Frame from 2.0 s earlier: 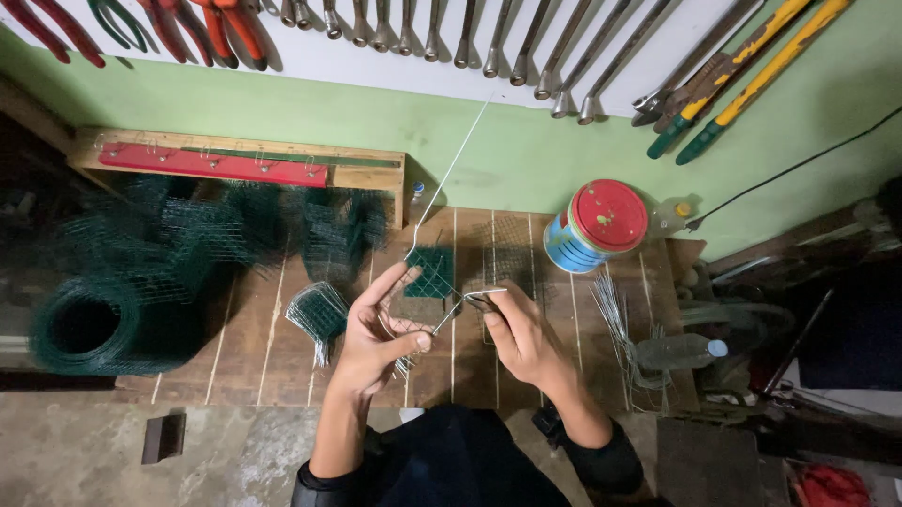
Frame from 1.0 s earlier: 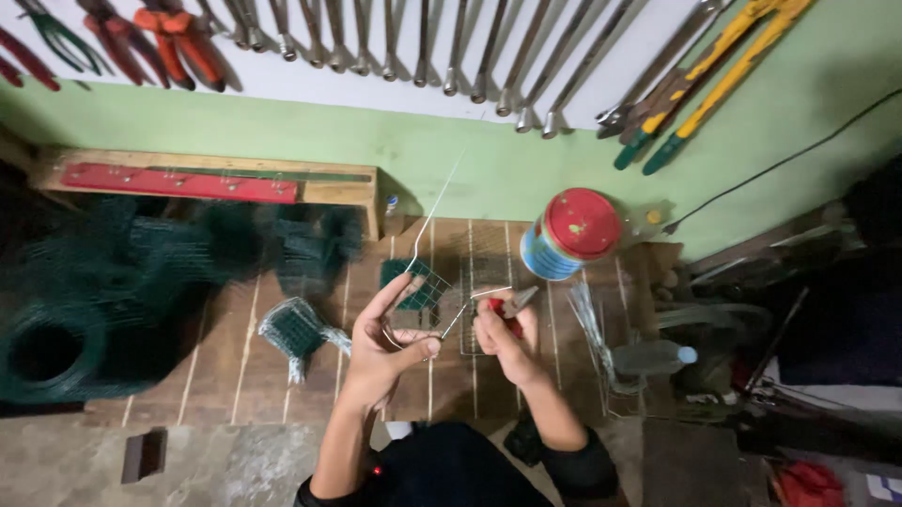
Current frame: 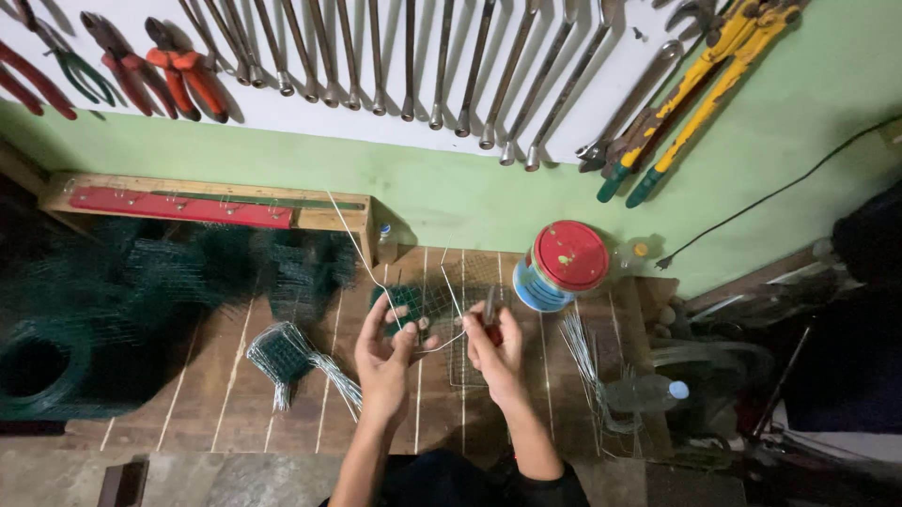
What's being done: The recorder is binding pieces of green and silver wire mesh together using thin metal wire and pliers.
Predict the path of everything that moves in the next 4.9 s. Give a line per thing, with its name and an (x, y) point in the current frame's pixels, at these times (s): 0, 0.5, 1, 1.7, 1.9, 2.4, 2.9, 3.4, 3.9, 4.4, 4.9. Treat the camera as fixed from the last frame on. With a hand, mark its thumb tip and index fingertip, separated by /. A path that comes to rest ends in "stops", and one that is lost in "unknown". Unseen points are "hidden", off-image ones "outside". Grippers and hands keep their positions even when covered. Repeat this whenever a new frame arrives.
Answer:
red-handled pliers: (493, 324) (511, 310) (505, 319) (509, 315) (504, 317) (509, 316) (498, 319) (478, 308) (465, 320) (457, 328) (459, 328)
bent wire frame with mesh piece: (427, 306) (446, 313) (446, 311) (448, 313) (448, 314) (454, 314) (446, 310) (416, 307) (413, 294) stops
left hand: (410, 327)/(390, 293) (429, 340)/(427, 324) (436, 343)/(430, 322) (408, 333)/(412, 324) (406, 332)/(416, 323) (413, 332)/(426, 320) (431, 338)/(426, 316) (403, 335)/(401, 314) (390, 324)/(389, 302) (379, 326)/(380, 305) (405, 333)/(390, 310)
right hand: (469, 321)/(471, 314) (486, 299)/(486, 295) (484, 316)/(484, 302) (487, 313)/(481, 305) (484, 317)/(475, 312) (486, 312)/(487, 314) (471, 311)/(472, 316) (457, 304)/(455, 295) (438, 317)/(443, 299) (422, 329)/(437, 302) (424, 330)/(436, 301)

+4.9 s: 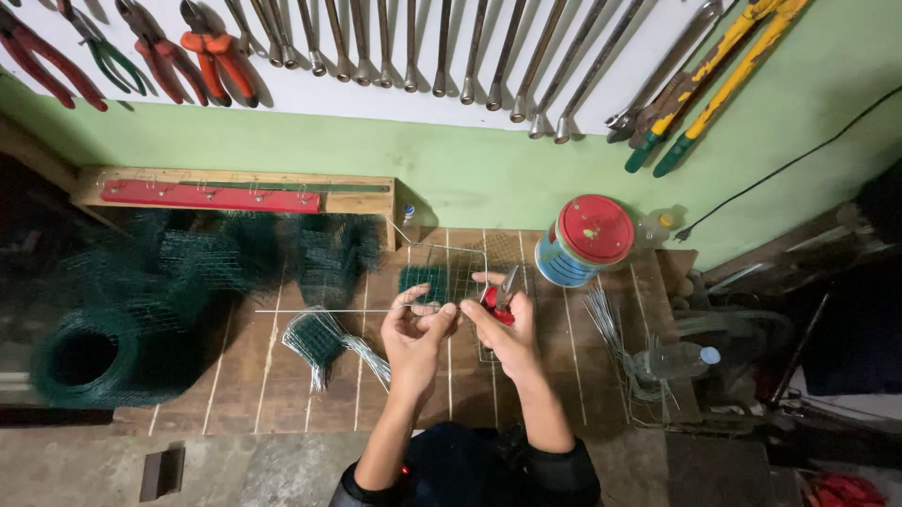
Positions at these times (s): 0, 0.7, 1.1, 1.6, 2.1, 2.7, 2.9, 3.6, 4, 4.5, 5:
red-handled pliers: (500, 303) (491, 330) (485, 326) (494, 325) (488, 318) (507, 308) (506, 314) (459, 324) (452, 317) (455, 320) (467, 311)
bent wire frame with mesh piece: (450, 277) (440, 279) (440, 280) (439, 275) (440, 274) (437, 278) (437, 275) (424, 274) (422, 276) (424, 278) (431, 283)
left hand: (448, 310)/(431, 288) (443, 309)/(423, 286) (443, 310)/(424, 284) (443, 309)/(420, 287) (445, 305)/(423, 289) (440, 311)/(418, 294) (441, 310)/(419, 292) (428, 307)/(408, 292) (429, 307)/(407, 296) (429, 312)/(407, 297) (433, 314)/(417, 298)
right hand: (466, 306)/(475, 278) (459, 315)/(465, 303) (476, 321)/(462, 308) (462, 311)/(464, 304) (462, 311)/(458, 305) (484, 298)/(479, 290) (474, 310)/(472, 302) (461, 319)/(452, 317) (452, 315)/(449, 311) (452, 315)/(447, 315) (454, 306)/(467, 290)

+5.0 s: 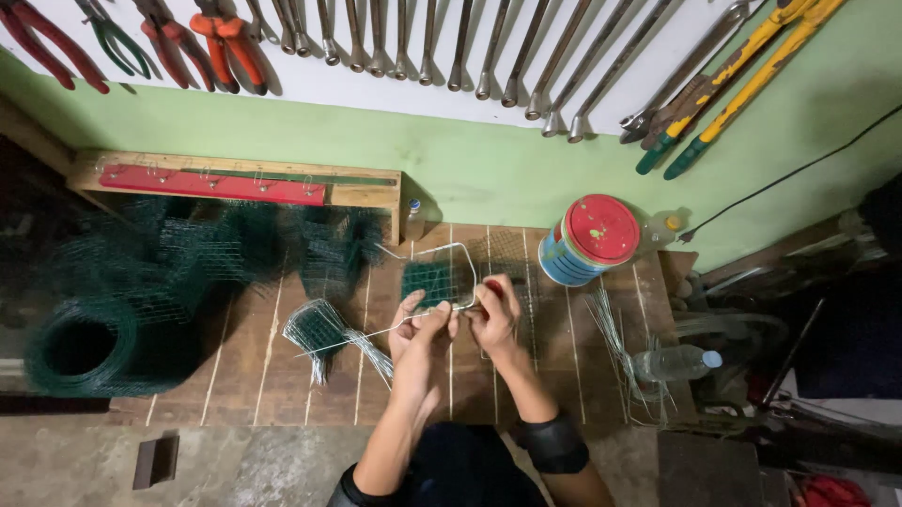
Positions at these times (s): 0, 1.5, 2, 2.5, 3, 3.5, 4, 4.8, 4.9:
red-handled pliers: (476, 307) (469, 338) (472, 343) (472, 343) (471, 340) (464, 327) (475, 343) stops
left hand: (443, 310)/(426, 293) (447, 305)/(429, 304) (448, 309)/(431, 314) (447, 305)/(427, 307) (451, 304)/(432, 311) (448, 303)/(428, 303) (459, 306)/(443, 310) stops
right hand: (463, 302)/(477, 286) (472, 318)/(459, 328) (474, 319)/(460, 333) (474, 319)/(458, 329) (476, 321)/(467, 340) (469, 319)/(452, 333) (481, 319)/(467, 332) (482, 322)/(461, 326) (483, 324)/(464, 314)

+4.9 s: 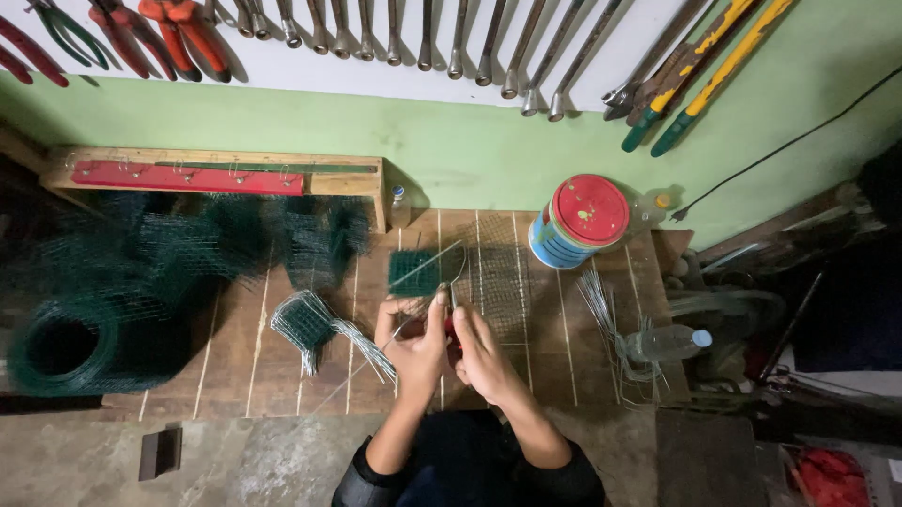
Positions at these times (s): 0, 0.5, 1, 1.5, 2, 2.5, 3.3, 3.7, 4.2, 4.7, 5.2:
red-handled pliers: (454, 327) (447, 319) (442, 309) (443, 308) (495, 276) (476, 291) (471, 308) (464, 311) (470, 305) (473, 311) (470, 304)
bent wire frame with mesh piece: (430, 273) (422, 270) (412, 263) (411, 263) (431, 273) (437, 265) (435, 260) (433, 258) (424, 260) stops
left hand: (438, 299)/(419, 304) (431, 299)/(414, 307) (417, 296)/(397, 295) (415, 300)/(396, 288) (428, 302)/(413, 285) (424, 296)/(405, 270) (433, 299)/(425, 271) (427, 295)/(417, 273) (423, 296)/(410, 275) (429, 302)/(421, 281) (426, 304)/(412, 287)
right hand: (463, 312)/(446, 303) (451, 310)/(437, 312) (439, 312)/(442, 310) (443, 311)/(445, 307) (476, 271)/(463, 261) (459, 289)/(451, 280) (450, 296)/(449, 286) (446, 295)/(446, 289) (440, 302)/(448, 296) (446, 294)/(454, 290) (444, 292)/(443, 299)

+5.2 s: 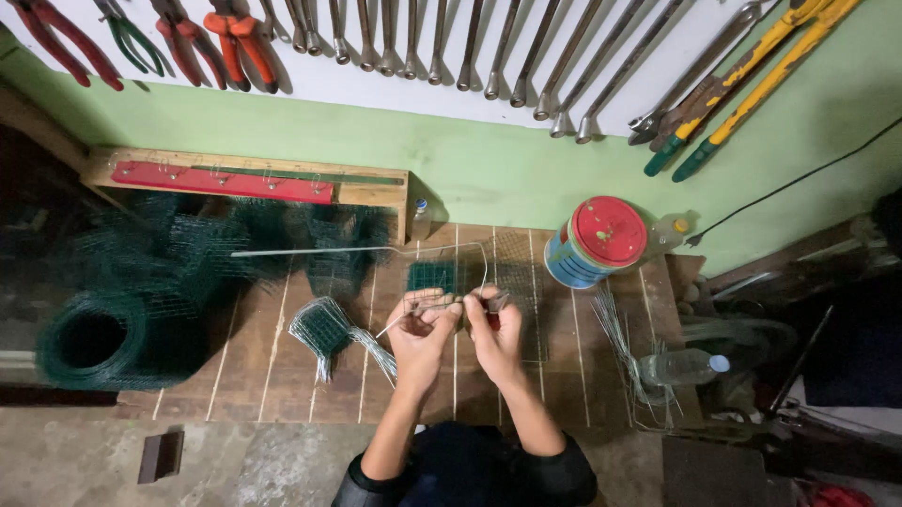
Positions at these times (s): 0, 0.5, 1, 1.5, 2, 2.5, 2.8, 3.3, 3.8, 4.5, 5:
red-handled pliers: (495, 313) (456, 313) (457, 316) (466, 309) (471, 323) (496, 305) (520, 301) (537, 293) stops
bent wire frame with mesh piece: (451, 272) (432, 266) (434, 272) (435, 266) (451, 277) (474, 265) (483, 266) (492, 265) (491, 269) stops
left hand: (451, 311)/(439, 293) (438, 297)/(424, 283) (442, 296)/(428, 289) (441, 298)/(424, 287) (458, 301)/(447, 300) (483, 296)/(465, 283) (491, 299)/(473, 277) (506, 298)/(490, 283) (507, 300)/(492, 294) (516, 301)/(497, 307) (510, 300)/(494, 304)
right hand: (469, 300)/(468, 307) (463, 311)/(448, 308) (462, 306)/(454, 314) (465, 307)/(458, 310) (476, 308)/(466, 322) (495, 305)/(488, 303) (506, 301)/(519, 281) (521, 295)/(527, 283) (527, 305)/(524, 283) stops

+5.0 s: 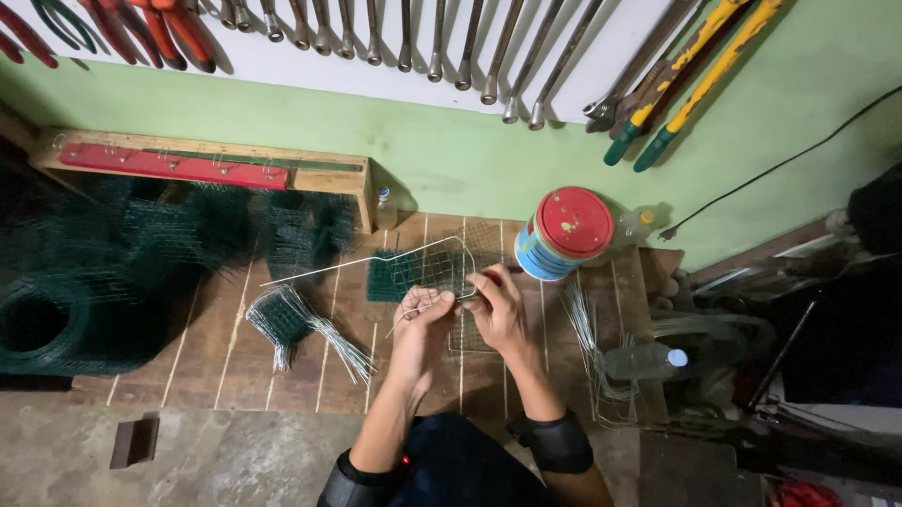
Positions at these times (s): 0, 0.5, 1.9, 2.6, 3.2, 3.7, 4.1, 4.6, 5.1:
red-handled pliers: (482, 293) (478, 297) (484, 292) (467, 304) (452, 312) (488, 292) (494, 289) (472, 304) (484, 284)
bent wire frame with mesh piece: (433, 269) (428, 271) (436, 274) (430, 274) (424, 271) (436, 274) (442, 279) (435, 266) (426, 288)
left hand: (447, 296)/(431, 300) (443, 299)/(432, 299) (449, 304)/(438, 299) (444, 306)/(423, 301) (436, 294)/(421, 293) (433, 300)/(423, 274) (440, 307)/(430, 283) (434, 298)/(418, 274) (405, 297)/(413, 284)
right hand: (463, 301)/(470, 275) (460, 302)/(466, 279) (460, 308)/(470, 277) (460, 300)/(458, 290) (453, 310)/(444, 305) (452, 311)/(462, 281) (459, 315)/(470, 288) (449, 304)/(467, 301) (467, 272)/(464, 253)

